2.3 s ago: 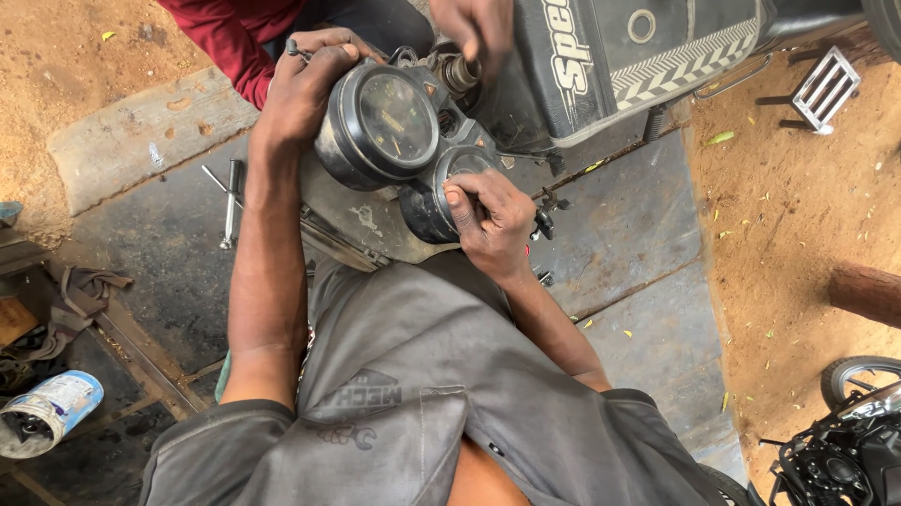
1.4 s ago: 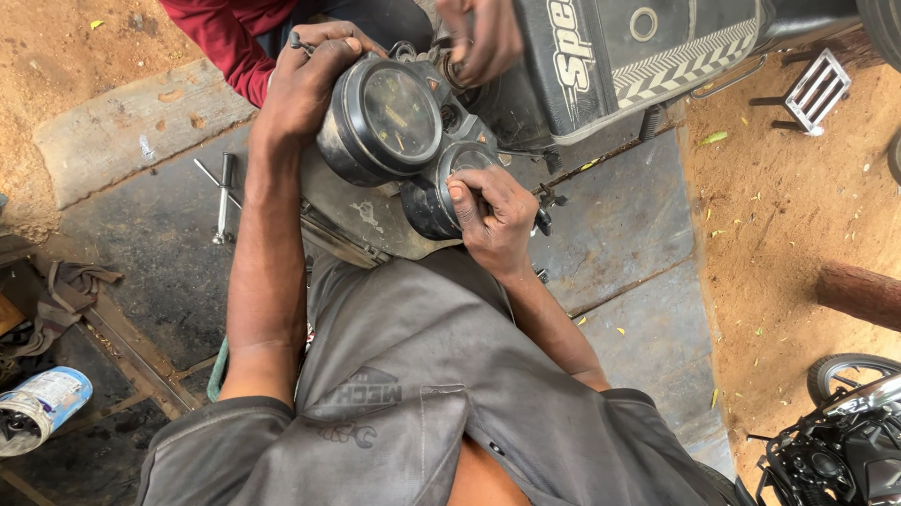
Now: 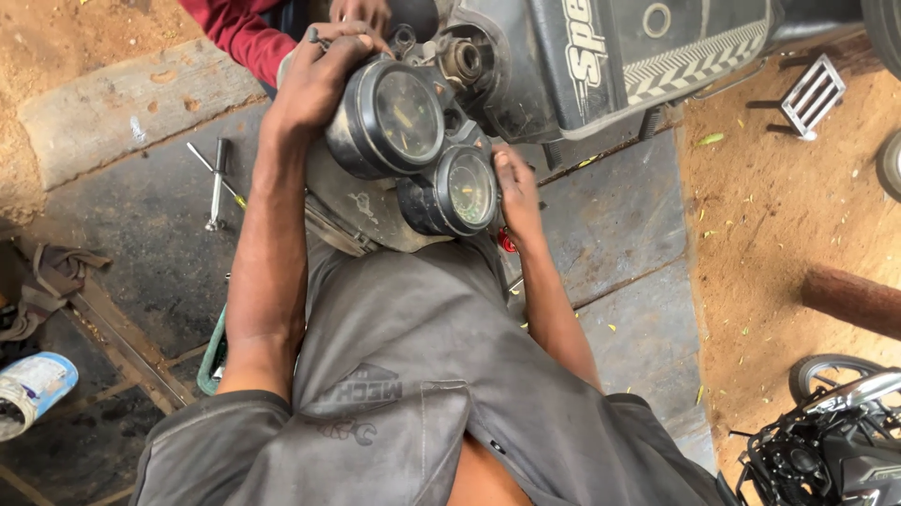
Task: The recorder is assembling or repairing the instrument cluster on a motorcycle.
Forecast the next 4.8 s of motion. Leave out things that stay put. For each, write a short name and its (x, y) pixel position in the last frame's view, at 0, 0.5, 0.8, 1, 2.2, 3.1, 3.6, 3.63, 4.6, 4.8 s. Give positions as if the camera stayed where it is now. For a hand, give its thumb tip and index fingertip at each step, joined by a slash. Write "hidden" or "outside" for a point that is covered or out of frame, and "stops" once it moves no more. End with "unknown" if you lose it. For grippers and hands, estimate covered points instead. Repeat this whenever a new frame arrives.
motorcycle twin-gauge instrument cluster and headlight assembly: (391, 166) (395, 157) (403, 155) (402, 151) (406, 154) (386, 142) stops
left hand: (365, 38)/(386, 55) (372, 30)/(392, 48) (384, 28)/(407, 44) (387, 22)/(407, 41) (405, 19)/(425, 48) (220, 30)/(242, 32) (282, 148)/(311, 136) (281, 150)/(311, 137) (261, 159)/(306, 141) (262, 161)/(306, 141)
right hand: (499, 154)/(483, 149) (484, 160)/(468, 156) (479, 156)/(466, 148) (467, 161)/(457, 151) (472, 149)/(454, 144) (478, 150)/(462, 147) (477, 152)/(456, 154) (475, 153)/(457, 155) (478, 157)/(459, 163) (476, 160)/(459, 165)

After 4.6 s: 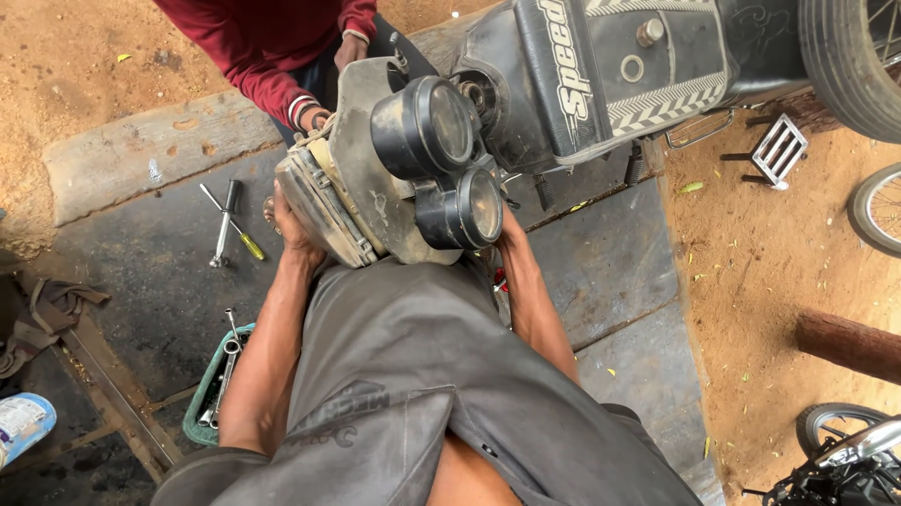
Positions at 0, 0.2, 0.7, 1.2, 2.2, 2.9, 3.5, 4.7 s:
motorcycle twin-gauge instrument cluster and headlight assembly: (391, 169) (391, 170) (393, 174) (391, 173) (411, 176) (418, 177) stops
left hand: (273, 182)/(315, 168) (273, 183)/(315, 168) (276, 185)/(317, 171) (276, 190)/(319, 172) (298, 189)/(341, 173) (305, 189)/(346, 173) (308, 192)/(352, 176) (314, 195)/(358, 181)
right hand: (474, 185)/(456, 191) (472, 189)/(456, 194) (471, 198)/(463, 200) (474, 192)/(463, 194) (484, 191)/(466, 186) (488, 191)/(471, 188) (488, 191)/(470, 188) (497, 174)/(462, 179)

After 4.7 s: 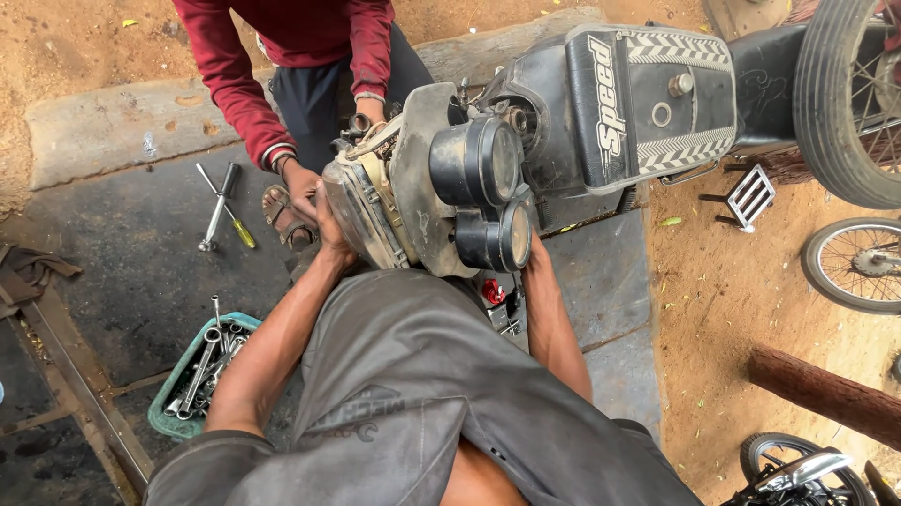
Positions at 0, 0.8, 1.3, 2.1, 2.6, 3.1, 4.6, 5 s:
left hand: (317, 184)/(361, 175) (317, 184)/(359, 171) (319, 181)/(361, 166) (320, 181)/(365, 168) (319, 179)/(363, 167) (321, 179)/(365, 168) (321, 169)/(365, 155) (320, 168)/(363, 154)
right hand: (505, 188)/(470, 187) (504, 187)/(471, 189) (500, 188)/(469, 191) (496, 192)/(475, 177) (508, 182)/(479, 175) (505, 182)/(479, 176) (544, 196)/(517, 191) (537, 191)/(510, 186)

